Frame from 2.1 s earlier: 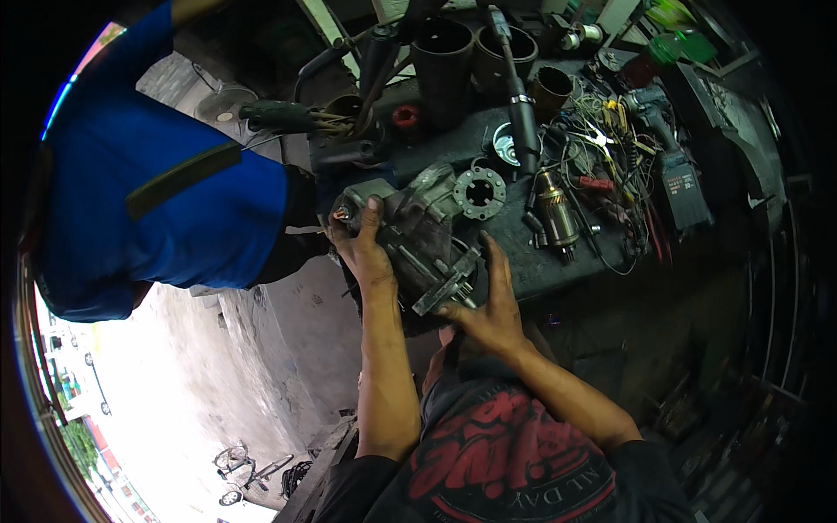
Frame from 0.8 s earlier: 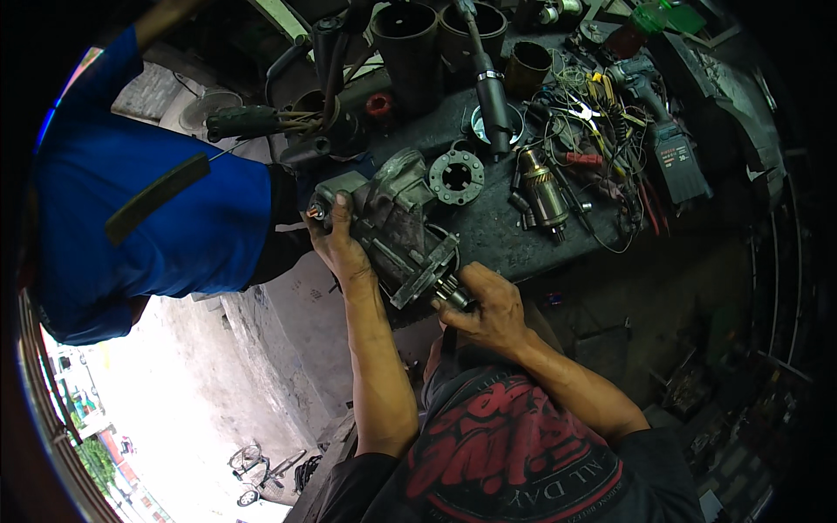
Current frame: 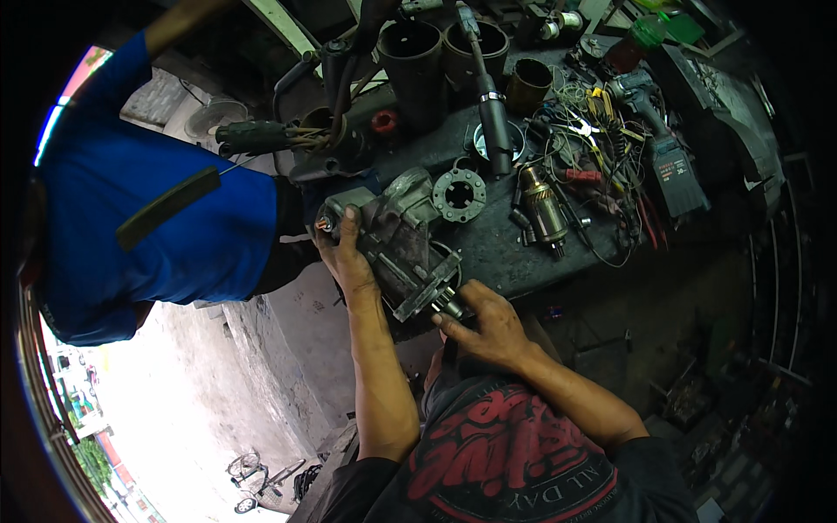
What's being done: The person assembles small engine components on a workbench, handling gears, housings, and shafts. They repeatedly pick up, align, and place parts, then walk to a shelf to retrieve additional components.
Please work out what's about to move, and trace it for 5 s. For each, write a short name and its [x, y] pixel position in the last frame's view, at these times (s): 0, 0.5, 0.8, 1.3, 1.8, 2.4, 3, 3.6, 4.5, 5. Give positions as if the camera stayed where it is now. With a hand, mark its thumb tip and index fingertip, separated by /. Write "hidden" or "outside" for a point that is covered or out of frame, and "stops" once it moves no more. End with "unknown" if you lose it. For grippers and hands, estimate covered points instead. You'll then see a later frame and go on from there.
grey starter solenoid housing with copper terminal: [379, 216] [379, 220] [376, 215] [377, 215] [379, 216] [377, 216] [372, 215] [361, 207] [368, 215] [341, 209]
cast drive-end gear housing: [418, 277] [419, 282] [417, 279] [416, 281] [417, 279] [418, 279] [414, 279] [396, 278] [419, 287] [437, 288]
pinion and clutch gear assembly: [445, 299] [448, 306] [446, 307] [442, 305] [442, 301] [446, 305] [445, 310] hidden hidden [410, 270]
left hand: [349, 211]/[340, 204] [346, 213]/[338, 206] [344, 212]/[336, 205] [341, 212]/[334, 203] [344, 211]/[335, 204] [344, 212]/[335, 207] [333, 215]/[335, 207] [323, 211]/[352, 194] [319, 223]/[327, 213] [301, 218]/[303, 213]
right hand: [438, 319]/[458, 308] [447, 327]/[465, 322] [443, 326]/[459, 320] [435, 329]/[453, 309] [439, 320]/[453, 312] [449, 327]/[464, 321] [449, 332]/[465, 321] [401, 325]/[443, 246] [419, 345]/[431, 254] [439, 335]/[459, 264]

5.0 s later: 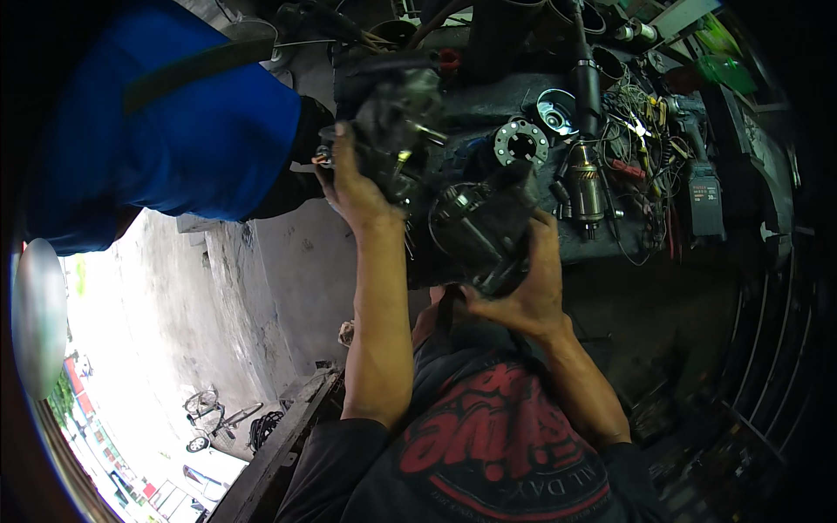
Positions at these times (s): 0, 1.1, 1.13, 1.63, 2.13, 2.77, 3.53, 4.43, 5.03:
grey starter solenoid housing with copper terminal: [390, 128] [329, 268] [330, 272] [336, 306] [342, 327] [346, 319] [345, 294] stops
cast drive-end gear housing: [484, 235] [560, 219] [558, 218] [554, 224] stops
pinion and clutch gear assembly: [458, 209] hidden hidden [563, 244] stops
short wide steel tube: [473, 221] [473, 221] [473, 221] [473, 221] [473, 221] [473, 221] [505, 289] [460, 233] [460, 233]
motor yoke with perforated brush plate: [521, 146] [521, 146] [521, 146] [521, 146] [521, 146] [521, 146] [521, 146] [515, 149] [568, 141]
small dark idler gear: hidden [386, 232] [386, 232] [386, 232] [387, 235] [394, 255] stops
left hand: [344, 126]/[341, 125] [286, 270]/[312, 239] [285, 275]/[312, 243] [289, 314]/[306, 282] [299, 336]/[311, 310] [307, 327]/[324, 302] [297, 295]/[326, 267] [294, 306]/[324, 264] [300, 304]/[324, 263]
right hand: [469, 288]/[511, 215] [540, 250]/[579, 211] [539, 248]/[579, 210] [433, 305]/[418, 268] [411, 260]/[390, 237] [423, 300]/[407, 278] [524, 307]/[514, 319] [504, 179]/[529, 128] [550, 158]/[582, 139]

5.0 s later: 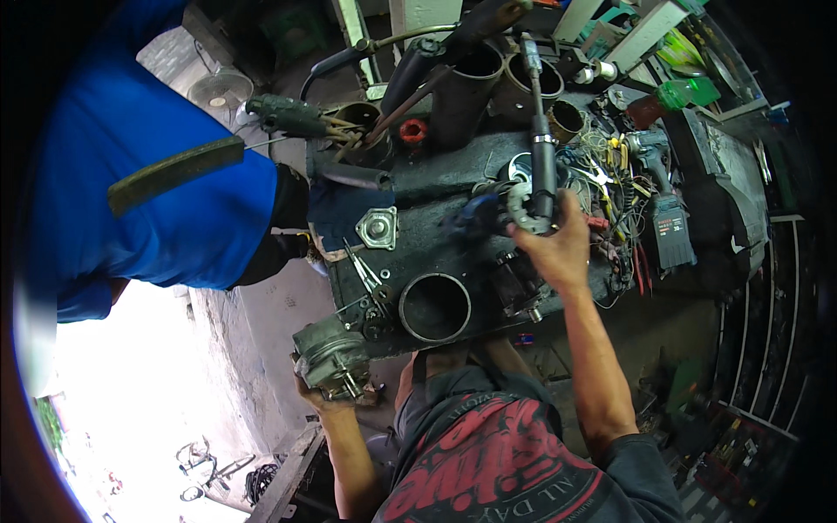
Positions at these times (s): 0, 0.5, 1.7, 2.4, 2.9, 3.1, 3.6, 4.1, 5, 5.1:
grey starter solenoid housing with copper terminal: [332, 358] [311, 360] [322, 364] [349, 333] [357, 339] [359, 341] [362, 339] [364, 341] [404, 281] [406, 281]
cast drive-end gear housing: [521, 285] [521, 285] [521, 285] [512, 281] [533, 300] [557, 318] [596, 335] [584, 327] [538, 275] [533, 270]
pinion and clutch gear assembly: [531, 309] hidden hidden hidden [517, 287] [534, 314] [581, 355] [567, 343] [518, 259] [514, 257]
motor yoke with perforated brush plate: [528, 209] [481, 239] stops
left hand: [290, 374]/[309, 333] [310, 369]/[294, 335] [279, 361]/[305, 325] [306, 344]/[352, 297] [315, 348]/[361, 299] [308, 337]/[362, 297] [305, 329]/[351, 298] [309, 338]/[357, 308] [339, 291]/[375, 265] [339, 289]/[376, 263]
right hand: [512, 227]/[543, 203] [460, 271]/[475, 235] [378, 252]/[380, 238] [498, 266]/[533, 229] [531, 311]/[556, 289] [557, 341]/[580, 322] [627, 375]/[642, 349] [618, 356]/[629, 332] [548, 272]/[568, 260] [540, 269]/[560, 258]

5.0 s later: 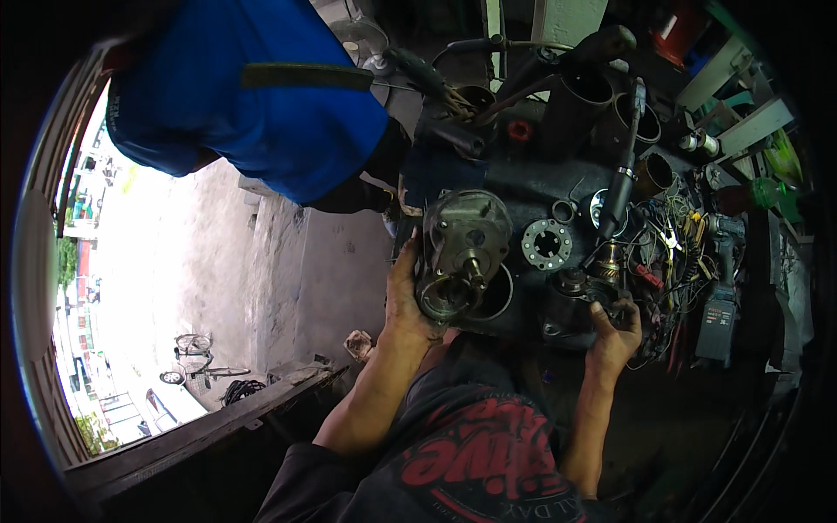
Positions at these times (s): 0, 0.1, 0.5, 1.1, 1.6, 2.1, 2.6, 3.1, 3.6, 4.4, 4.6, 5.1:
grey starter solenoid housing with copper terminal: [463, 251] [465, 252] [464, 245] [503, 266] [506, 265] [524, 279] [617, 337] [592, 349] [568, 345] [457, 290] [457, 288] [454, 259]
cast drive-end gear housing: [582, 303] [580, 297] [573, 301] [572, 302] [572, 302] [572, 302] [572, 302] [572, 302] [572, 302] [572, 302] [572, 302] [559, 304]
pinion and clutch gear assembly: [570, 284] [568, 280] [558, 287] hidden hidden hidden [560, 288] stops
solenoid plunger with spring: hidden hidden hidden hidden hidden [476, 277] [442, 280] [425, 230] [418, 240] hidden hidden hidden
left hand: [404, 234]/[444, 227] [404, 233]/[445, 226] [410, 228]/[451, 223] [444, 246]/[483, 235] [458, 259]/[490, 255] [467, 263]/[490, 269] [422, 241]/[441, 258] [427, 244]/[418, 212] [419, 257]/[411, 227] [435, 344]/[425, 268] [441, 346]/[422, 253] [427, 307]/[433, 215]
right hand: [592, 305]/[614, 303] [586, 299]/[608, 298] [577, 310]/[608, 294] [457, 338]/[553, 271] [479, 327]/[556, 255] [495, 347]/[575, 267] [617, 395]/[642, 334] [590, 398]/[609, 344] [594, 390]/[576, 347] [471, 345]/[498, 294] [555, 350]/[605, 307] [562, 325]/[581, 288]

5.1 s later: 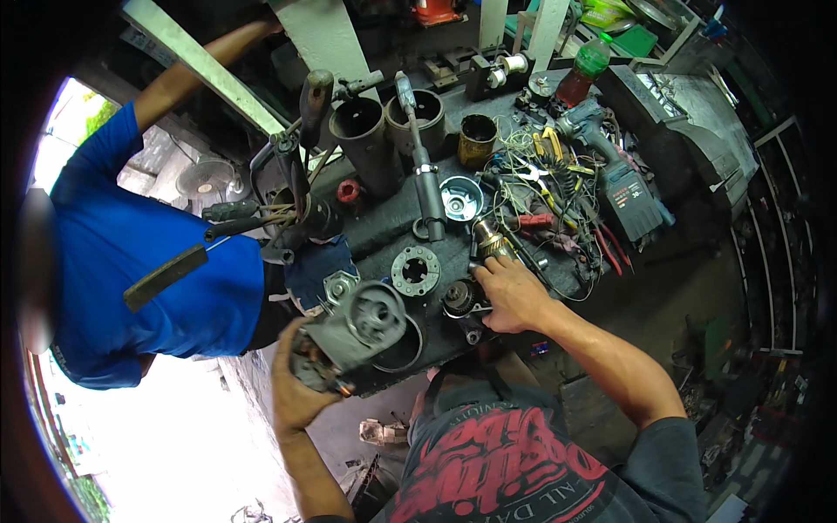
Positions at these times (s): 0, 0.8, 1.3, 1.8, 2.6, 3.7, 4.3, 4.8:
grey starter solenoid housing with copper terminal: [348, 337] [331, 255] [335, 261] stops
cast drive-end gear housing: [471, 303] [482, 320] [491, 322] [478, 326] [472, 318] [463, 302] [476, 304] [476, 304]
pinion and clutch gear assembly: [459, 295] [467, 330] [479, 329] [458, 338] [453, 333] [401, 356] [436, 355] [444, 354]
copper-wound armature: [493, 242] [493, 242] [493, 242] [494, 252] [512, 255] [506, 271] stops
left hand: [355, 385]/[312, 315] [331, 288]/[289, 247] [490, 353]/[480, 297] [472, 357]/[445, 311] [475, 348]/[442, 310] [365, 349]/[367, 337] [415, 332]/[411, 330] [435, 334]/[422, 327]
right hand: [489, 316]/[482, 276] [493, 350]/[486, 308] [500, 347]/[493, 297] [491, 281]/[509, 253] [513, 283]/[528, 242] [480, 325]/[477, 278] [463, 379]/[464, 340] [467, 370]/[473, 345]

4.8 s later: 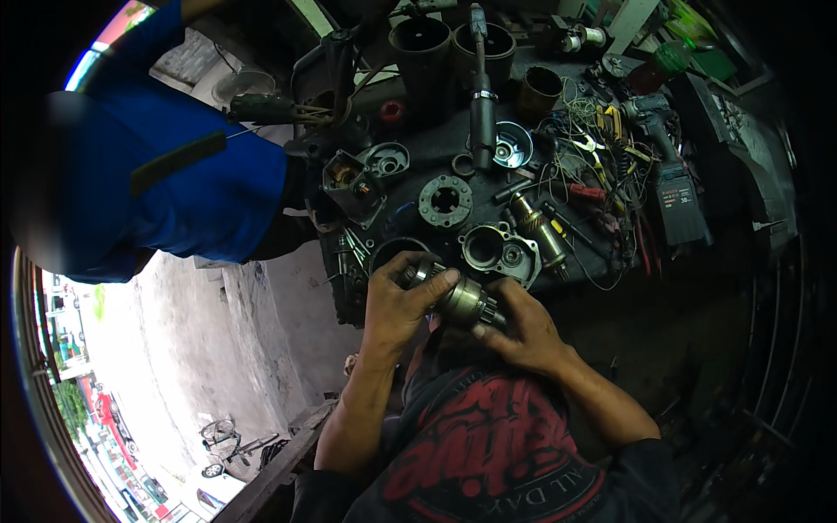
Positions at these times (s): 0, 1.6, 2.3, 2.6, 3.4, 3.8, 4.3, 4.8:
pinion and clutch gear assembly: [456, 298] [367, 332] [287, 269] [309, 268] [325, 201] [324, 198] [307, 212] hidden
left hand: [452, 274]/[439, 264] [336, 302]/[341, 295] [314, 264]/[294, 250] [333, 270]/[304, 242] [336, 225]/[318, 194] [343, 220]/[316, 179] [329, 218]/[306, 195] [366, 201]/[323, 156]
right hand: [476, 322]/[487, 298] [386, 344]/[396, 340] [445, 323]/[439, 343] [496, 339]/[485, 352] [504, 348]/[500, 347] [513, 324]/[516, 323] [535, 292]/[552, 280] [562, 294]/[575, 285]

